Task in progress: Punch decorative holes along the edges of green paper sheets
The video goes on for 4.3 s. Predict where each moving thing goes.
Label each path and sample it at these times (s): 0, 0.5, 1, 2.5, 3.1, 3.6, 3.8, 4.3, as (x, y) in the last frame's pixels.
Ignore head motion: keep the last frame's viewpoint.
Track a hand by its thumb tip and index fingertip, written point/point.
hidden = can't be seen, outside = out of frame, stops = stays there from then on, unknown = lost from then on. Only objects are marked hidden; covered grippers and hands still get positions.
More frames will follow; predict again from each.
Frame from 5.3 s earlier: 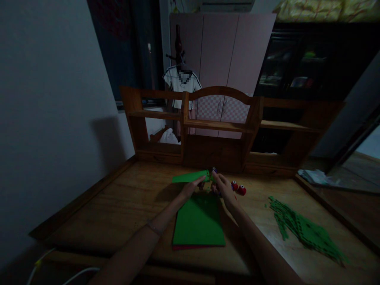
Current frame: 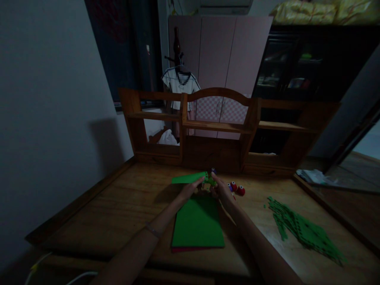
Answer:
left hand: (203, 179)/(205, 180) (203, 179)/(205, 184) (203, 179)/(205, 184) (203, 178)/(205, 182) (202, 177)/(204, 186) (203, 178)/(205, 186) (204, 179)/(205, 189) (204, 180)/(205, 191)

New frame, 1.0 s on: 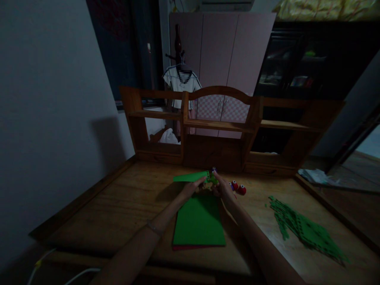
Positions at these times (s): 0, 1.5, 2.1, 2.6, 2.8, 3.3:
left hand: (204, 178)/(207, 182) (204, 177)/(207, 181) (203, 176)/(205, 185) (204, 177)/(206, 185) (205, 178)/(206, 187) (206, 178)/(206, 190)

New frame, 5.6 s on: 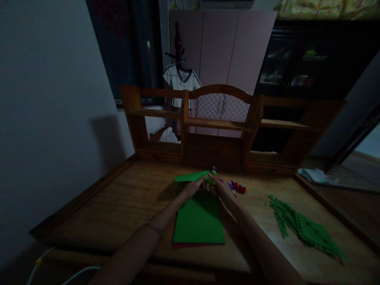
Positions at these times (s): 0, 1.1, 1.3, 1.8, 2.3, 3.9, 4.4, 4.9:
left hand: (205, 178)/(208, 184) (203, 183)/(205, 177) (202, 186)/(205, 176) (200, 187)/(204, 176) (201, 185)/(206, 176) (202, 186)/(207, 177) (203, 181)/(206, 175) (203, 175)/(204, 183)
right hand: (213, 177)/(211, 182) (210, 181)/(209, 181) (210, 180)/(209, 182) (209, 181)/(208, 181) (209, 180)/(208, 184) (210, 180)/(208, 183) (209, 180)/(208, 184) (220, 172)/(215, 180)

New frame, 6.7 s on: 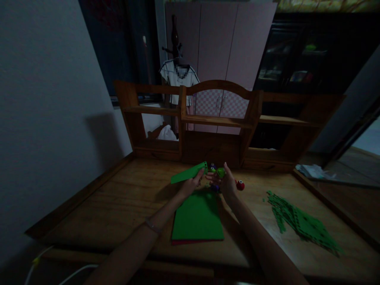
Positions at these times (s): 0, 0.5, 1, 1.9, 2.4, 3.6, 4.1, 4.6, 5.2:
green paper sheet with one punched edge: (189, 173) (190, 173) (196, 155) (199, 160) (203, 157) hidden hidden (183, 158) hidden
small green craft punch: (221, 172) (220, 172) (224, 170) (232, 169) (231, 169) (215, 171) stops
left hand: (203, 173)/(205, 177) (204, 174)/(206, 180) (188, 167)/(189, 162) (198, 169)/(199, 168) (205, 172)/(205, 173) unknown
right hand: (228, 165)/(216, 171) (226, 165)/(216, 171) (230, 164)/(221, 169) (237, 163)/(231, 167) (238, 164)/(232, 168) (221, 165)/(215, 170) (220, 167)/(214, 168) stops

